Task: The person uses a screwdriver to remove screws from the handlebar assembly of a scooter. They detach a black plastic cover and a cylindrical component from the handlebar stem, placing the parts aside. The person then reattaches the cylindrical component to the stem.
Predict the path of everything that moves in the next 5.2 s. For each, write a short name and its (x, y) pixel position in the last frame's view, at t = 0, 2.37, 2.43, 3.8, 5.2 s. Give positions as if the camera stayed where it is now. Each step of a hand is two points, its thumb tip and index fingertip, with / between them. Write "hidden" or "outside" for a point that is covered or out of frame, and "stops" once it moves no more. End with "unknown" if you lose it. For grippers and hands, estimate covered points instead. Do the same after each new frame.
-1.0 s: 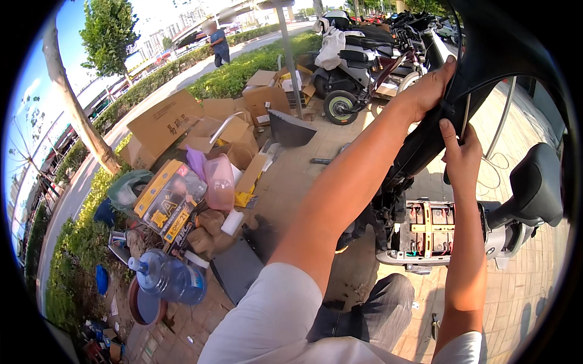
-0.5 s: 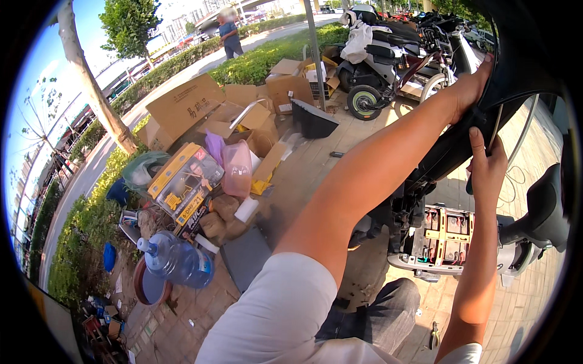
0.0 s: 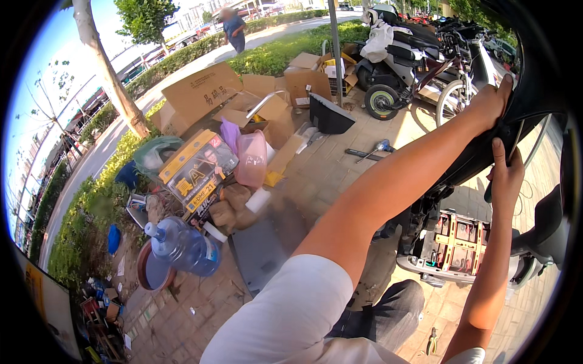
green-handled screwdriver: (512, 153) hidden (551, 227) (478, 130) hidden
black scooter handlebar assembly: (533, 91) (538, 113) (533, 115) (541, 125) (493, 94)
left hand: (506, 78)/(497, 102) (503, 113)/(511, 142) (502, 111)/(511, 142) (488, 118)/(489, 136) (452, 121)/(451, 121)
right hand: (495, 137)/(497, 147) (548, 231)/(544, 251) (537, 207)/(533, 227) (489, 128)/(481, 144) unknown

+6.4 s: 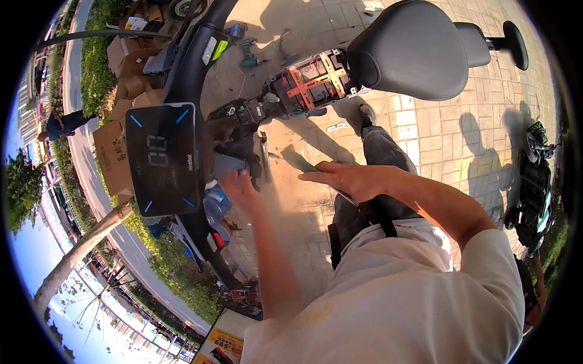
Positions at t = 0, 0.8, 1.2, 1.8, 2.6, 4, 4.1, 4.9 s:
green-handled screwdriver: (308, 167) (230, 102) hidden hidden (315, 108) (354, 232) (372, 226) (354, 194)
black scooter handlebar assembly: (182, 159) (179, 192) (175, 181) (175, 189) (216, 121) (220, 92) (244, 79) (385, 32)
left hand: (244, 174)/(223, 173) (220, 150)/(206, 158) (216, 148)/(202, 155) (219, 150)/(201, 157) (249, 232)/(254, 219) (310, 222)/(320, 208) (301, 221)/(310, 212) (263, 199)/(265, 200)
right hand: (346, 191)/(305, 177) (245, 102)/(244, 105) (217, 84)/(208, 89) (222, 116)/(212, 122) (320, 123)/(326, 121) (335, 234)/(343, 220) (354, 223)/(361, 207) (346, 199)/(356, 197)

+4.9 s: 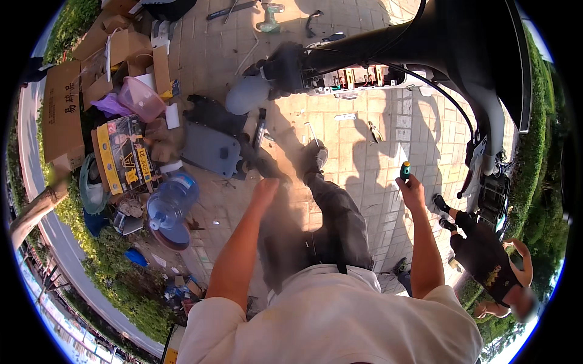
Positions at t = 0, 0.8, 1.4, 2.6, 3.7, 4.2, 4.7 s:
green-handled screwdriver: (405, 174) (297, 124) (293, 130) (304, 129) (292, 137) (255, 93) (257, 71)
left hand: (277, 181)/(276, 184) (284, 113)/(277, 105) (282, 106)/(278, 110) (281, 105)/(285, 101) (293, 109)/(299, 107) (241, 118)/(226, 96) (235, 81)/(233, 65)
right hand: (399, 178)/(404, 178) (294, 130)/(296, 125) (293, 134)/(295, 127) (306, 138)/(305, 127) (292, 144)/(286, 136) (262, 97)/(259, 85) (270, 72)/(267, 65)

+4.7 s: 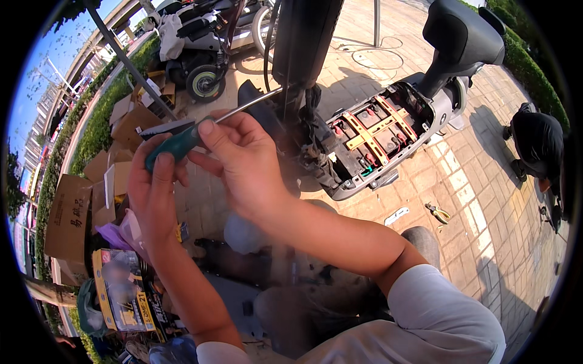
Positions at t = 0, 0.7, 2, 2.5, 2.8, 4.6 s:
green-handled screwdriver: (196, 135) (186, 119) (191, 112) (188, 118) (202, 108) (149, 206)
left hand: (161, 154)/(166, 137) (143, 127)/(145, 110) (152, 121)/(161, 109) (145, 124)/(162, 105) (146, 125)/(151, 98) (156, 177)/(163, 164)
right hand: (209, 121)/(211, 119) (195, 91)/(187, 118) (197, 91)/(191, 118) (205, 100)/(197, 129) (354, 67)/(324, 71) (387, 171)/(381, 177)

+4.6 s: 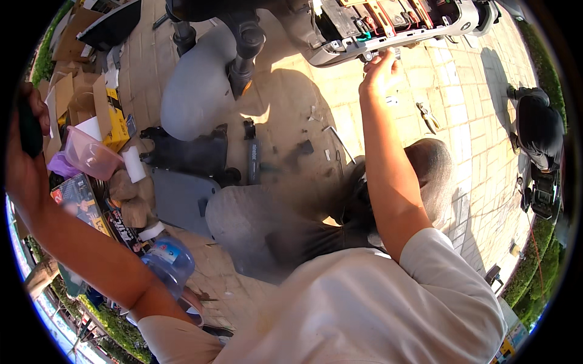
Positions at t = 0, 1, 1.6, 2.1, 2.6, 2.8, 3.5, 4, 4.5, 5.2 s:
green-handled screwdriver: (29, 127) (191, 162) (188, 154) (158, 155) (156, 150) (157, 144) (115, 104) (71, 13) hidden hidden
right hand: (390, 47)/(380, 52) (295, 150)/(296, 149) (229, 28)/(213, 16) outside/(135, 6) outside/(151, 5) outside unknown

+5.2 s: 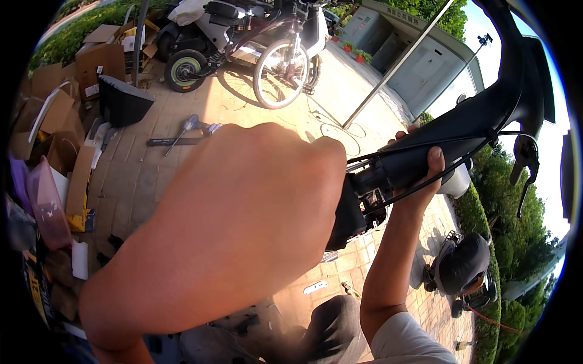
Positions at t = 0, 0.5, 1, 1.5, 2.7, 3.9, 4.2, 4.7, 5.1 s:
green-handled screwdriver: (355, 159) (360, 169) (366, 183) (364, 173) (348, 176) hidden hidden (299, 131) (314, 156)
black scooter handlebar assembly: (501, 105) (503, 106) (504, 109) (515, 113) (462, 154) hidden hidden (410, 208) (462, 153)
left hand: (306, 195)/(305, 176) (338, 190)/(328, 175) (401, 188)/(370, 131) (335, 181)/(326, 150) (328, 203)/(322, 159) unknown
right hand: (436, 147)/(416, 127) (431, 146)/(415, 129) (428, 141)/(410, 125) (416, 143)/(406, 125) (411, 132)/(405, 121) unknown

